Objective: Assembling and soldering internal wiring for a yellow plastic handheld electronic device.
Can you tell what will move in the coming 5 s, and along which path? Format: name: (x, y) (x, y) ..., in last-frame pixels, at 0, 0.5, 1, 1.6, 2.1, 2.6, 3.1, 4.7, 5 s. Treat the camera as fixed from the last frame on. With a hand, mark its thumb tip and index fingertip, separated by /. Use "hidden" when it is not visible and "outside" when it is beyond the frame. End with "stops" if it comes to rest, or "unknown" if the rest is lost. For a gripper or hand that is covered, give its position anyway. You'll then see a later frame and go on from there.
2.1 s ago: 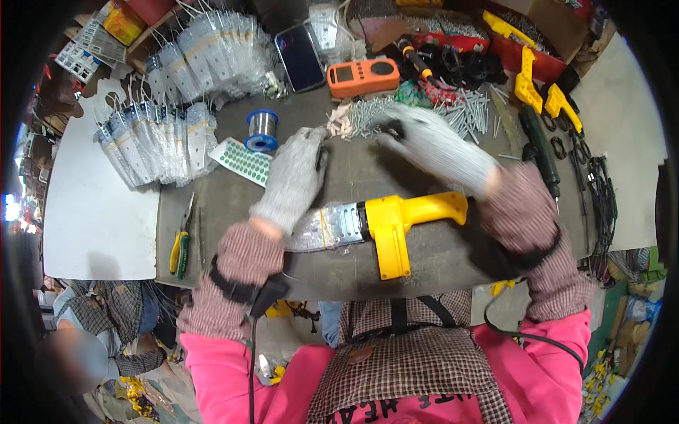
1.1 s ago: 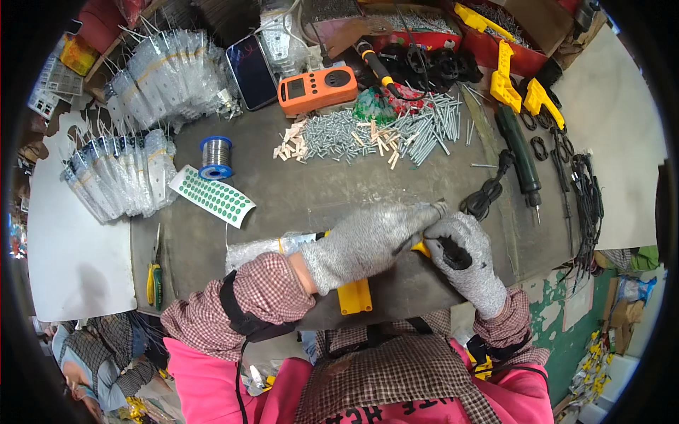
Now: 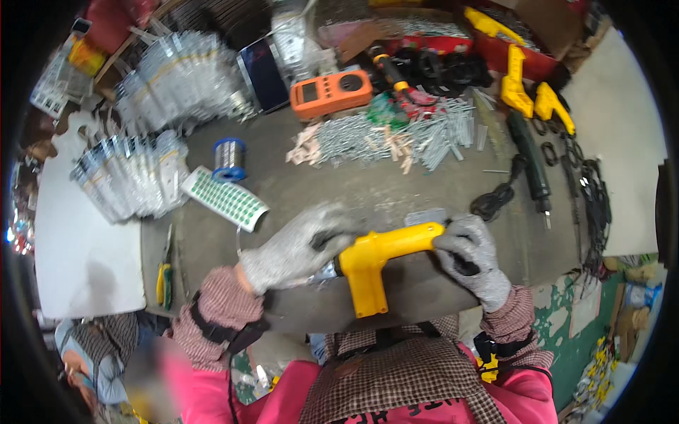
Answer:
yellow corded handheld device with bubble-wrapped plate: (363, 257) (355, 255) (355, 255) (362, 275) (363, 259) (368, 283) (371, 294) (393, 287) (350, 233)
dark green electric screwdriver: (529, 162) (529, 162) (529, 162) (529, 162) (522, 145) (555, 153) (511, 208) (426, 360) (351, 385)
long silver screw: (494, 172) (476, 156) (506, 243) hidden hidden hidden hidden hidden hidden
left hand: (345, 244)/(357, 231) (451, 165)/(460, 159) (410, 182)/(417, 174) (379, 259)/(397, 222) (379, 297)/(379, 227) (404, 262)/(419, 223) (404, 259)/(425, 220) (419, 246)/(424, 207) (423, 242)/(424, 207)
right hand: (436, 253)/(438, 244) (493, 166)/(493, 152) (515, 251)/(516, 240) (406, 279)/(390, 258) (499, 171)/(507, 150) (563, 148)/(548, 132) (552, 233)/(507, 181) (415, 309)/(458, 278) (358, 390)/(364, 368)

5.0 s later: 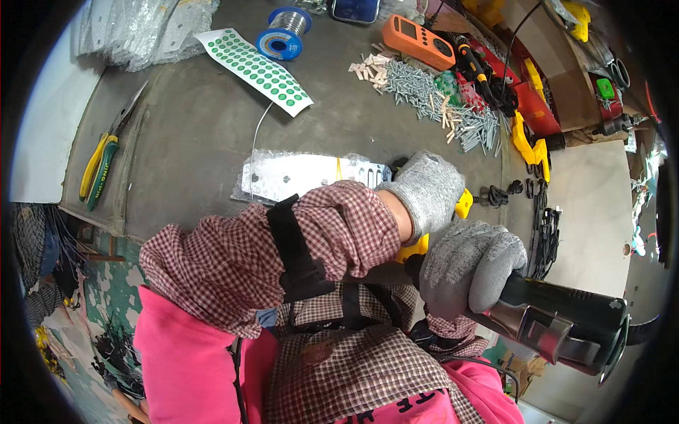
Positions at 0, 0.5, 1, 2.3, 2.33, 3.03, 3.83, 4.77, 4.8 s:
yellow corded handheld device with bubble-wrapped plate: (366, 175) (408, 237) (379, 181) (410, 190) (410, 189) (414, 171) (423, 181) (415, 176) (415, 176)
dark green electric screwdriver: (525, 307) (541, 300) (531, 306) (483, 209) (484, 208) (490, 208) (488, 222) (486, 231) (486, 231)
left hand: (447, 208)/(454, 179) (438, 209)/(443, 190) (439, 216)/(447, 194) (346, 240)/(362, 177) (346, 241)/(362, 178) (359, 232)/(366, 172) (351, 223)/(366, 164) (351, 242)/(365, 175) (350, 242)/(366, 175)
right hand: (502, 325)/(484, 306) (563, 305)/(546, 296) (515, 309)/(498, 302) (537, 206)/(521, 193) (538, 206)/(522, 193) (543, 202)/(526, 189) (538, 230)/(526, 207) (544, 226)/(526, 214) (544, 226)/(526, 214)

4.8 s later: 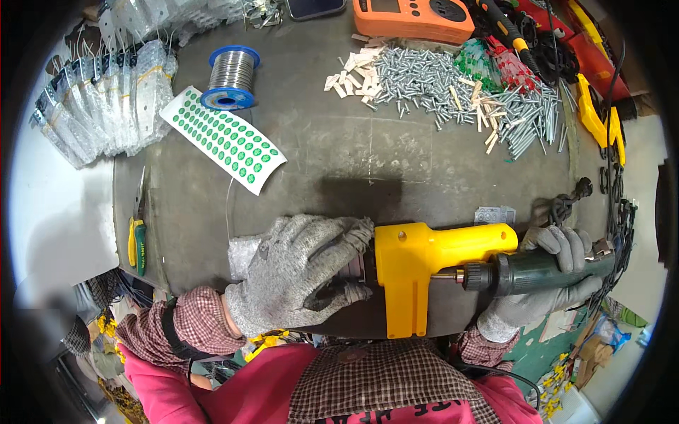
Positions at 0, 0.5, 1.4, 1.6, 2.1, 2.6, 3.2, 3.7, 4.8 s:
yellow corded handheld device with bubble-wrapped plate: (404, 252) (409, 269) (386, 313) (393, 347) (454, 328) (454, 328) (454, 328) (454, 328) (422, 269)
dark green electric screwdriver: (536, 271) (605, 268) (517, 298) (475, 307) (618, 188) (595, 237) (594, 251) stops
sheet of green round stickers: (225, 139) (225, 139) (225, 139) (225, 139) (236, 115) (316, 166) (348, 305) (292, 173) (214, 122)
left hand: (356, 299)/(363, 230) (395, 255)/(402, 201) (389, 259)/(410, 199) (407, 275)/(431, 208) (221, 117)/(194, 93) (311, 156)/(327, 83) (353, 285)/(357, 224) (272, 117)/(267, 76) (324, 283)/(326, 240)
right hand: (605, 279)/(589, 255) (596, 367)/(610, 179) (442, 330)/(438, 304) (436, 366)/(408, 314) (623, 290)/(597, 151) (594, 241)/(609, 224) (418, 288)/(457, 310) (366, 130)/(380, 111) (484, 310)/(475, 292)

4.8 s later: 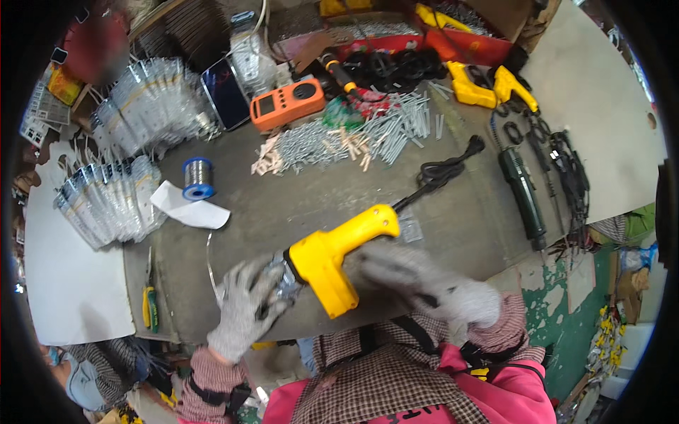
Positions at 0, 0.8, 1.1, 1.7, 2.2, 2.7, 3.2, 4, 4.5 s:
yellow corded handheld device with bubble-wrapped plate: (316, 258) (264, 367) (245, 351) hidden hidden hidden hidden hidden hidden
bubble-wrapped metal plate with wires: hidden hidden hidden hidden (110, 189) (296, 276) (292, 282) (289, 284) (285, 285)
black plastic collar: hidden hidden hidden hidden hidden hidden (389, 182) (361, 270) (354, 271)
left hand: (284, 304)/(274, 269) (274, 365)/(273, 351) (270, 343)/(267, 337) (162, 215)/(163, 204) (133, 200)/(118, 200) (359, 282)/(364, 253) (363, 266)/(366, 234) (362, 293)/(358, 243) (356, 294)/(360, 257)
right hand: (410, 287)/(373, 267) (341, 364)/(313, 349) (313, 343)/(305, 338) (304, 337)/(293, 332) (383, 323)/(366, 307) (428, 89)/(411, 71) (410, 185)/(403, 162) (373, 286)/(374, 264) (419, 111)/(417, 92)

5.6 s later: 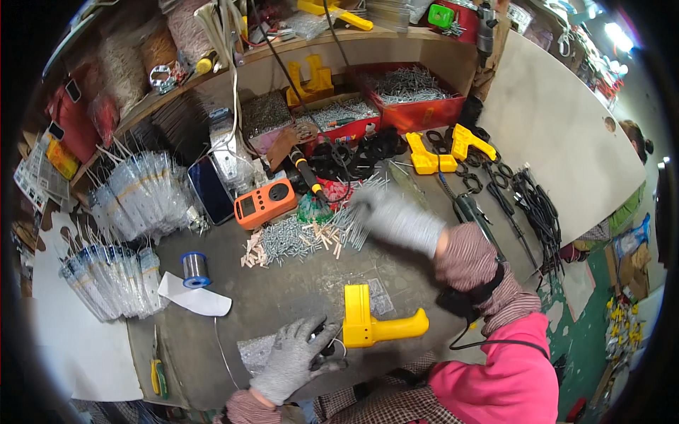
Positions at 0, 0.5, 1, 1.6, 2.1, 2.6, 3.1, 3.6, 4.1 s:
bubble-wrapped metal plate with wires: (274, 350) (312, 355) (312, 355) (312, 355) (312, 355) (312, 355) (312, 355) (312, 355) (274, 349)
long silver screw: hidden (402, 206) (383, 263) (387, 285) (390, 292) (393, 299) hidden hidden hidden
left hand: (340, 364)/(335, 326) (384, 232)/(385, 229) (377, 288)/(379, 275) (385, 284)/(386, 273) (393, 305)/(401, 291) (390, 300)/(397, 289) (390, 311)/(399, 300) (351, 329)/(367, 300) (335, 358)/(326, 320)
right hand: (372, 210)/(366, 203) (401, 167)/(402, 166) (399, 195)/(392, 184) (407, 330)/(400, 322) (409, 336)/(395, 326) (406, 339)/(389, 326) (404, 338)/(388, 327) (396, 339)/(382, 322) (384, 343)/(390, 316)

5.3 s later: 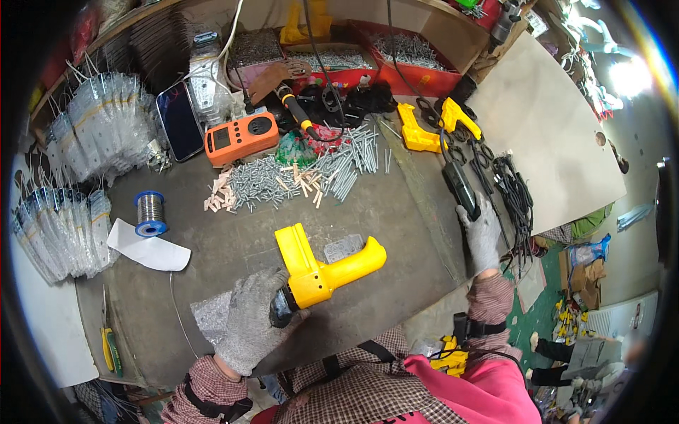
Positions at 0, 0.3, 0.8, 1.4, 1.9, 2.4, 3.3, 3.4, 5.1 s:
dark green electric screwdriver: (462, 191) (460, 193) (403, 227) (396, 228) (396, 218) (410, 237) (401, 244) (401, 242) (442, 178)
black plastic collar: (290, 298) (280, 300) (287, 302) (289, 302) (289, 298) (279, 285) (268, 291) (266, 291) (287, 290)
yellow plastic housing half: (316, 279) (305, 281) (310, 283) (311, 284) (309, 278) (305, 274) (298, 278) (295, 277) (316, 289)
left hand: (304, 315)/(285, 281) (298, 316)/(276, 279) (300, 318)/(280, 276) (301, 317)/(282, 277) (302, 314)/(281, 272) (270, 320)/(287, 296) (270, 325)/(282, 297) (268, 326)/(278, 297) (302, 296)/(280, 252)
right hand: (459, 206)/(476, 190) (483, 188)/(460, 165) (446, 202)/(428, 192) (440, 201)/(421, 196) (443, 193)/(421, 183) (455, 215)/(434, 201) (452, 224)/(421, 207) (456, 219)/(423, 200) (337, 194)/(332, 184)

